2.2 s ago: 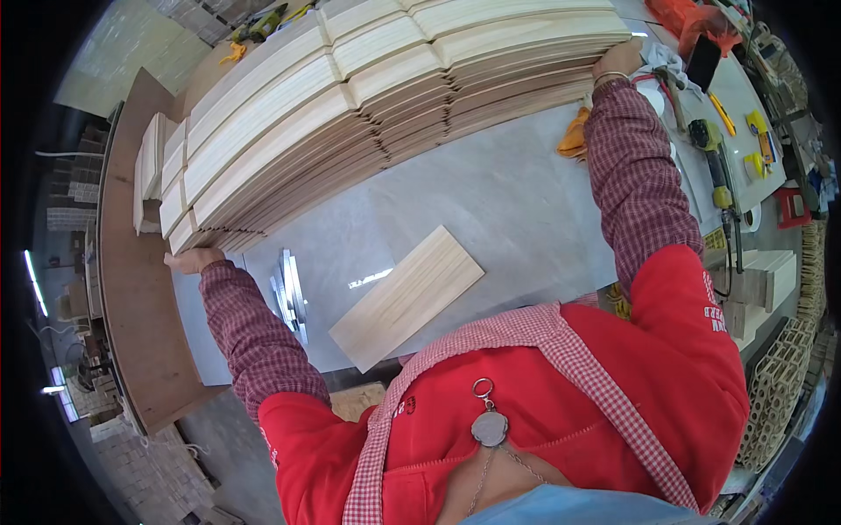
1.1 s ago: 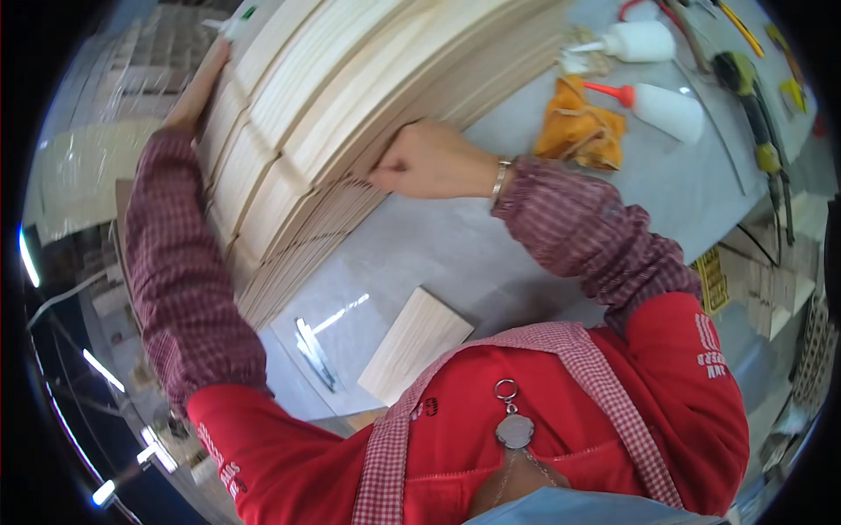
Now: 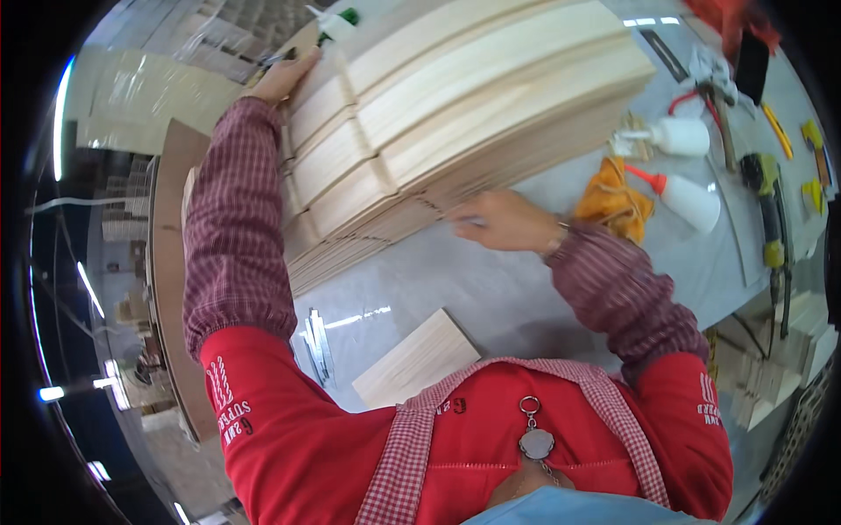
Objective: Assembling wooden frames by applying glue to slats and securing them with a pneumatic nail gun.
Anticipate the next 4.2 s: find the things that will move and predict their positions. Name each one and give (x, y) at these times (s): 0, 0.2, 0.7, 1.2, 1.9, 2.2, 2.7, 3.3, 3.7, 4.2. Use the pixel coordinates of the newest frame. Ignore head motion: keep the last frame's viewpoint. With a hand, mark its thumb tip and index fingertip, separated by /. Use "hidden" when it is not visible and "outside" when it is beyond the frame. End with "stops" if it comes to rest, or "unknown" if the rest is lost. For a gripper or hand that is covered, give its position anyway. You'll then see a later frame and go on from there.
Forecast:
long grooved wooden slat: (388, 171) (388, 171) (360, 173) (421, 241) (462, 278) (463, 273) (479, 267) (481, 253) (509, 250) (526, 249)
short flat wooden board: (415, 360) (415, 360) (415, 360) (415, 360) (415, 360) (415, 360) (423, 358) (302, 377) (284, 369) (284, 369)
bunch of metal nail strips: (317, 345) (317, 345) (317, 345) (317, 345) (317, 345) (317, 345) (317, 345) (317, 345) (320, 322) (305, 326)
left hand: (316, 52)/(311, 70) (306, 142)/(298, 104) (347, 223)/(318, 178) (392, 313)/(362, 278) (483, 326)/(470, 298) (411, 366)/(388, 345) (423, 389)/(392, 357) (326, 415)/(294, 405) (340, 335)/(312, 320) (313, 331)/(297, 321)
right hand: (466, 228)/(458, 214) (615, 159)/(606, 148) (659, 131)/(651, 98) (646, 189)/(623, 146) (646, 287)/(632, 268) (625, 289)/(613, 261) (634, 288)/(622, 250) (653, 278)/(635, 242) (672, 289)/(650, 253) (682, 285)/(662, 248)

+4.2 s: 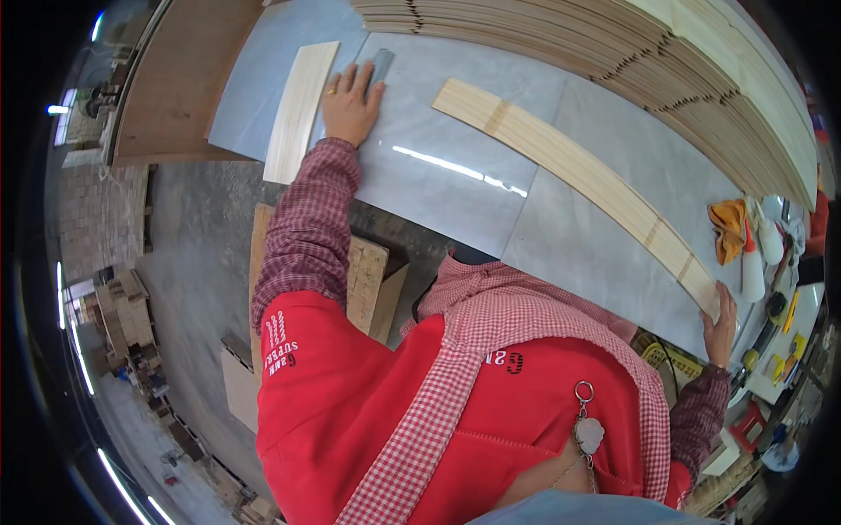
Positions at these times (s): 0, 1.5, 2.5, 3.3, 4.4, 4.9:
long grooved wooden slat: (607, 190) (582, 214) (594, 218) (614, 215) (619, 215) (615, 204)
bunch of metal nail strips: (372, 76) (353, 104) stops
glue bottle with white nozzle: (770, 240) (770, 240) (779, 247) (743, 280) (688, 174) (643, 151)
left hand: (383, 87)/(371, 64) (392, 121)/(381, 119) (412, 153)/(397, 128) (475, 162)/(469, 114) (470, 185)/(484, 178) (482, 155)/(488, 157)
right hand: (707, 319)/(720, 284) (742, 291)/(757, 283) (771, 259)/(786, 245) (760, 298)/(755, 271) (718, 181)/(692, 155) (674, 151)/(654, 137)

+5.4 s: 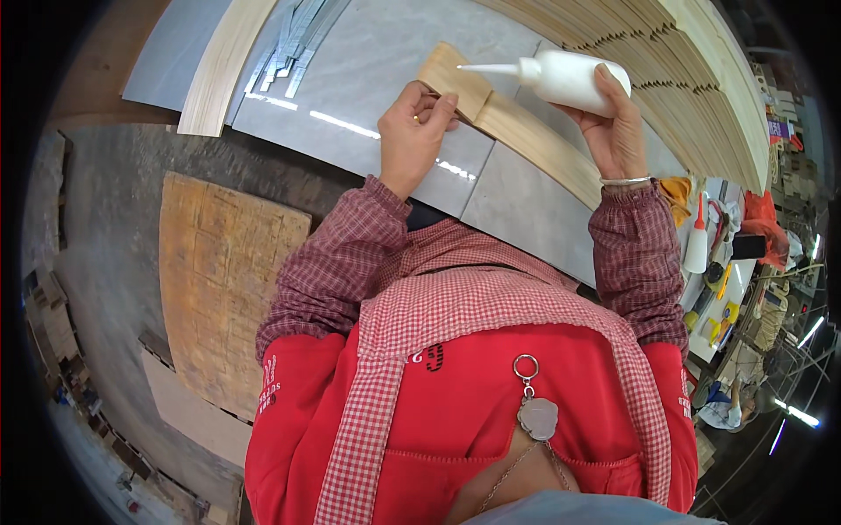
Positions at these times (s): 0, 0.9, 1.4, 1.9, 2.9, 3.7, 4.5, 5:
glue bottle with white nozzle: (576, 80) (559, 70) (554, 68) (556, 65) (562, 62) (555, 66) (553, 68) (553, 61)
right hand: (601, 71)/(584, 68) (584, 60)/(568, 57) (572, 58)/(564, 55) (571, 55)/(567, 49) (574, 57)/(589, 38) (559, 64)/(586, 34) (573, 62)/(564, 56) (567, 49)/(563, 44)

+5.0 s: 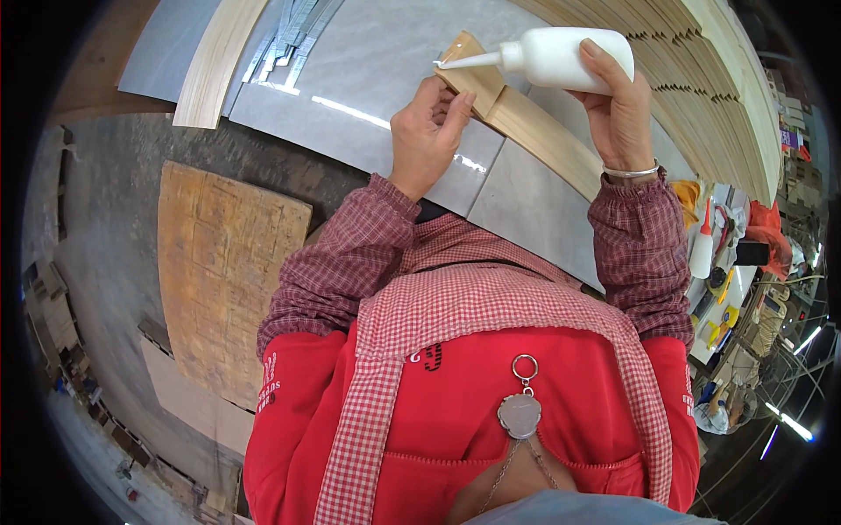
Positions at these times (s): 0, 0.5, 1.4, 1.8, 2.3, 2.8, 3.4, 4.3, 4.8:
glue bottle with white nozzle: (572, 59) (578, 54) (583, 53) (585, 53) (569, 62) (615, 100) (586, 128) (602, 175) (663, 258)
left hand: (469, 103)/(460, 89) (468, 101)/(461, 98) (469, 102)/(460, 93) (467, 102)/(459, 94) (467, 102)/(458, 94) (463, 98)/(455, 91) (441, 80)/(437, 86) (440, 80)/(435, 86) (407, 69)/(404, 74)
right hand: (589, 49)/(582, 41) (591, 44)/(599, 33) unknown

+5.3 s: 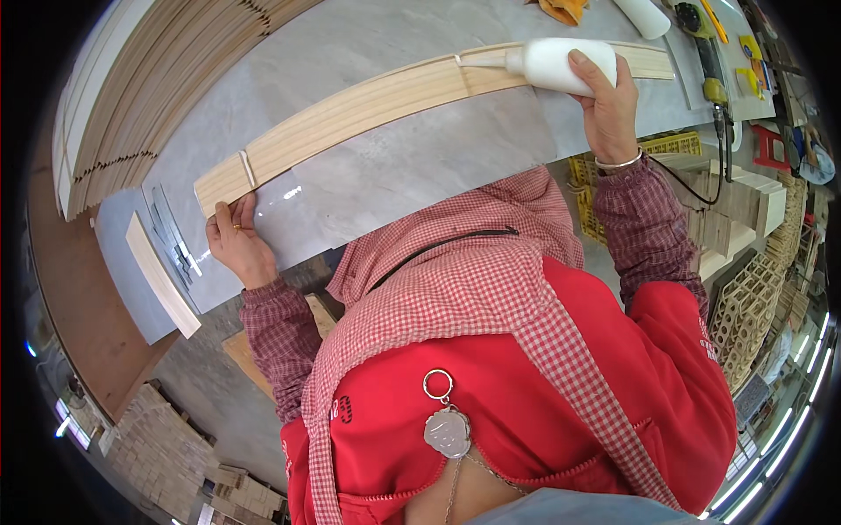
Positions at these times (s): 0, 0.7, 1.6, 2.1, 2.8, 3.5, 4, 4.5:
long grooved wooden slat: (407, 92) (406, 89) (398, 90) (500, 66) stops
glue bottle with white nozzle: (565, 66) (637, 80) (641, 111) (666, 65) (663, 44) (688, 81) (692, 84) (661, 74)
orange cloth: (562, 9) (562, 9) (562, 9) (562, 9) (622, 8) (625, 9) outside outside
left hand: (220, 205)/(225, 205) (215, 206)/(223, 205) (214, 210)/(222, 206) (527, 5)/outside (623, 12)/(608, 3) outside/(623, 2) outside outside
right hand: (580, 58)/(585, 50) (652, 77)/(649, 70) (658, 108)/(648, 99) (681, 71)/(661, 58) (674, 48)/(662, 37) (696, 98)/(686, 79) (706, 95)/(678, 73) (685, 81)/(646, 60)

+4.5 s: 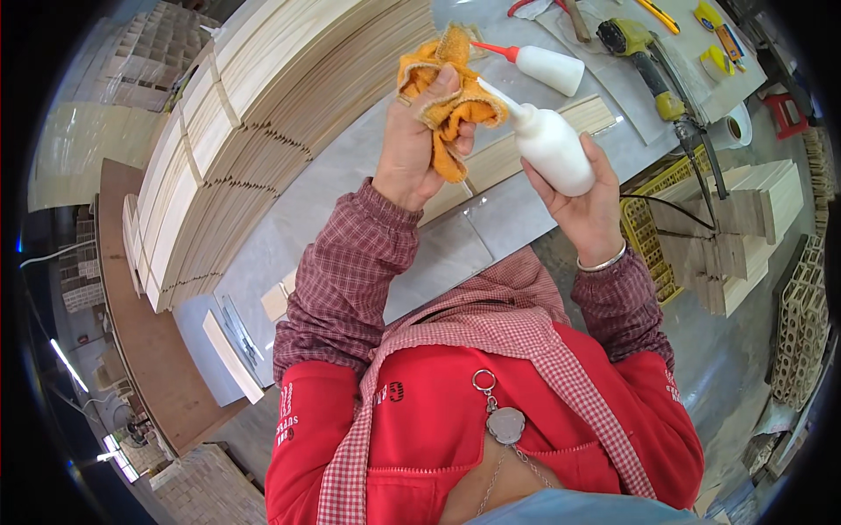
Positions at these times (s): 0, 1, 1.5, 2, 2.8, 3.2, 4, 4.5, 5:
glue bottle with white nozzle: (552, 150) (565, 147) (546, 26) (533, 25) (516, 23) stops
orange cloth: (447, 97) (466, 139) (481, 130) (468, 100) stops
left hand: (456, 82)/(464, 83) (463, 146)/(467, 135) (465, 135)/(468, 103) (452, 124)/(459, 87) (353, 319)/(352, 307) (359, 319)/(356, 308) (368, 335)/(338, 328) (378, 324)/(349, 322) (367, 326)/(339, 323)
right hand: (587, 138)/(553, 132) (575, 165)/(571, 125) (552, 33)/(549, 10) (565, 56)/(560, 39) (604, 167)/(600, 166) (558, 313)/(555, 307) (576, 233)/(577, 222) (502, 237)/(498, 219) (499, 246)/(493, 234)

